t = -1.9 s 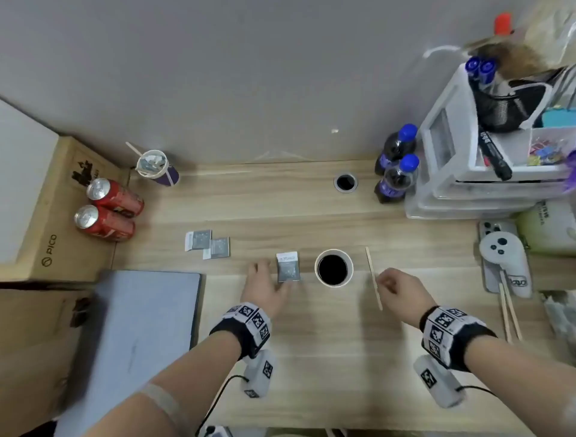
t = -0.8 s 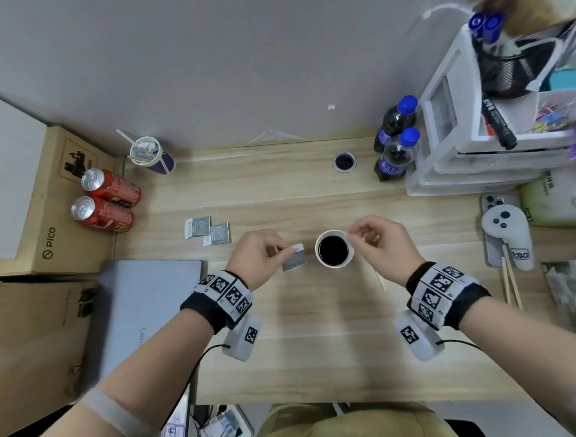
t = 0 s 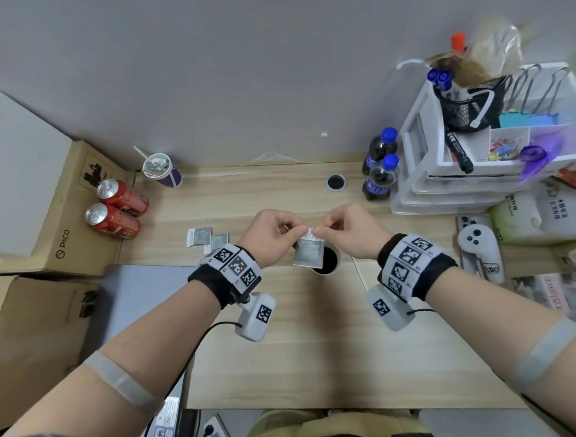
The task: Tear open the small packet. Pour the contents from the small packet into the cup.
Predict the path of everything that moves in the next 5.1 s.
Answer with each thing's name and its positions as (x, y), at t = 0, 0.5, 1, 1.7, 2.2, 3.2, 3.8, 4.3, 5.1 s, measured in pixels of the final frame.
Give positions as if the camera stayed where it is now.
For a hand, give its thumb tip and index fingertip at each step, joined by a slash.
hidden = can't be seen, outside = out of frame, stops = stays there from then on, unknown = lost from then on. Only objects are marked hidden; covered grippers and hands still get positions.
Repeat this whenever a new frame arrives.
small gray packet: (309, 250) (313, 256) (315, 261) (328, 261) (325, 258) (316, 241) (304, 236) (263, 252) (314, 273)
small white packet scrap: hidden hidden hidden hidden hidden hidden (327, 219) (312, 252) (292, 300)
left hand: (303, 228)/(302, 235) (307, 235)/(308, 244) (315, 240)/(317, 240) (320, 247)/(320, 256) (331, 247)/(320, 257) (323, 240)/(324, 246) (314, 235)/(309, 240) (270, 251)/(270, 254) (325, 271)/(324, 271)
right hand: (314, 229)/(322, 238) (321, 240)/(327, 246) (326, 245)/(328, 251) (324, 237)/(326, 245) (323, 234)/(325, 241) (328, 227)/(330, 230) (330, 215)/(329, 220) (291, 298)/(292, 302) (327, 276)/(325, 278)

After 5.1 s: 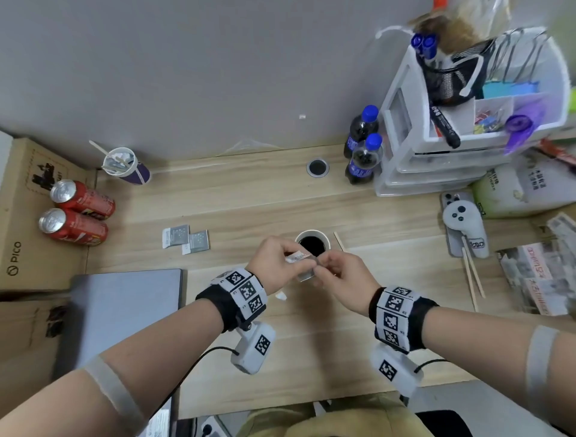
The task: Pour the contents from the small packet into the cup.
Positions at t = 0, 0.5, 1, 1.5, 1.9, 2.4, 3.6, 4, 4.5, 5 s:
small gray packet: (303, 265) (312, 268) (314, 255) (313, 251) (313, 253) (312, 255) (312, 248) stops
left hand: (315, 262)/(314, 262) (295, 255)/(302, 266) (297, 250)/(305, 264) (300, 249)/(305, 259) (300, 253)/(304, 263) (301, 257)/(303, 268) (295, 256)/(294, 255) stops
right hand: (317, 267)/(315, 269) (326, 265)/(323, 265) (327, 254)/(338, 252) (326, 254)/(334, 249) (328, 255)/(333, 251) (327, 255)/(331, 252) (328, 243)/(329, 243) (330, 244)/(331, 244) stops

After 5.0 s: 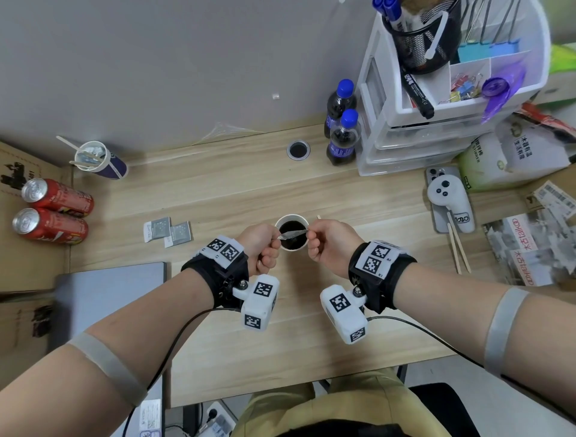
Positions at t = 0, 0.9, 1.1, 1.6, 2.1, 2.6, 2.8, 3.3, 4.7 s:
small gray packet: (292, 234) (294, 230) (294, 235) (292, 230) (290, 227) (291, 228) (291, 229) (297, 229) (250, 278)
left hand: (277, 243)/(273, 242) (277, 235)/(274, 237) (278, 237)/(276, 237) (276, 236)/(272, 237) (274, 237)/(270, 237) (282, 229)/(278, 240) (281, 233)/(279, 238) (288, 233)/(284, 238) (242, 281)/(238, 283)
right hand: (310, 231)/(311, 228) (312, 231)/(310, 228) (308, 232)/(309, 229) (309, 228)/(307, 227) (304, 223)/(299, 223) (304, 228)/(304, 229) (306, 230)/(302, 229) (304, 230)/(302, 230) (351, 247)/(347, 250)

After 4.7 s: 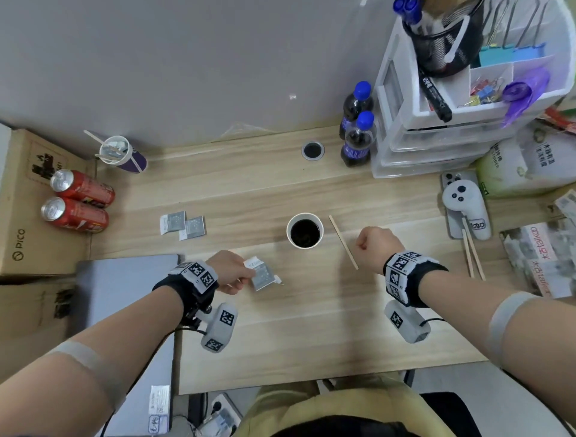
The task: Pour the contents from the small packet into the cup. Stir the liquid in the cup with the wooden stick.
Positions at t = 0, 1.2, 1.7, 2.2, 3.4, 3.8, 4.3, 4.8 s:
wooden stir stick: (343, 241) (323, 212) (310, 224) (309, 234) (310, 226) (307, 225) (311, 225) (302, 234)
left hand: (252, 276)/(248, 278) (312, 253)/(302, 217) (315, 256)/(303, 211) (316, 256)/(314, 231) (317, 252)/(316, 230) (317, 251)/(315, 233) (315, 248)/(317, 228) (312, 247)/(311, 237)
right hand: (361, 248)/(358, 251) (338, 214)/(335, 216) (312, 221)/(306, 223) (309, 221)/(309, 230) (315, 221)/(314, 231) (314, 224)/(313, 232) (318, 224)/(319, 234) (309, 226)/(316, 240)

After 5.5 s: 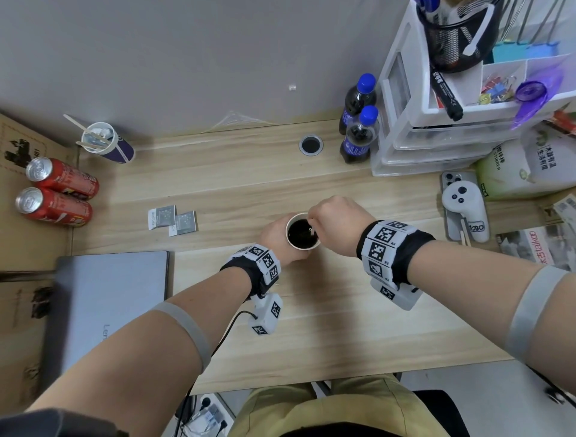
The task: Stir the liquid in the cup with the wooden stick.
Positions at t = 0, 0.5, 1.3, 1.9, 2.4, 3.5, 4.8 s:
wooden stir stick: (311, 229) (306, 238) (306, 235) (300, 234) (304, 224) (310, 235) (310, 235)
right hand: (317, 222)/(320, 232) (311, 229)/(319, 240) (310, 226)/(314, 236) (306, 226)/(309, 237) (308, 218)/(310, 230) (313, 223)/(317, 233) (314, 223)/(315, 231)

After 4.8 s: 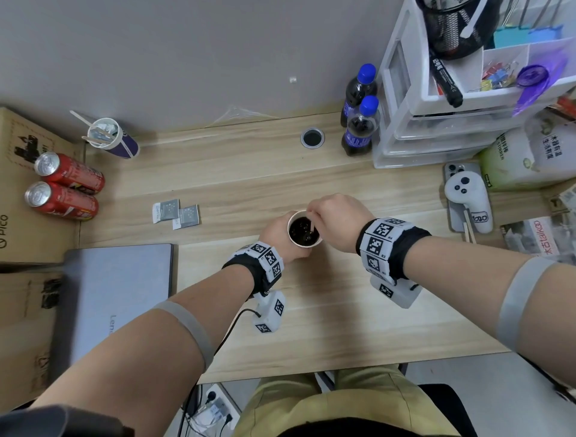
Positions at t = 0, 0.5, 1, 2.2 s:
left hand: (311, 248)/(308, 225) (310, 246)/(306, 230) (311, 247)/(308, 223) (302, 256)/(303, 232)
right hand: (315, 214)/(316, 222) (306, 217)/(305, 228) (317, 209)/(318, 221) (332, 213)/(338, 207)

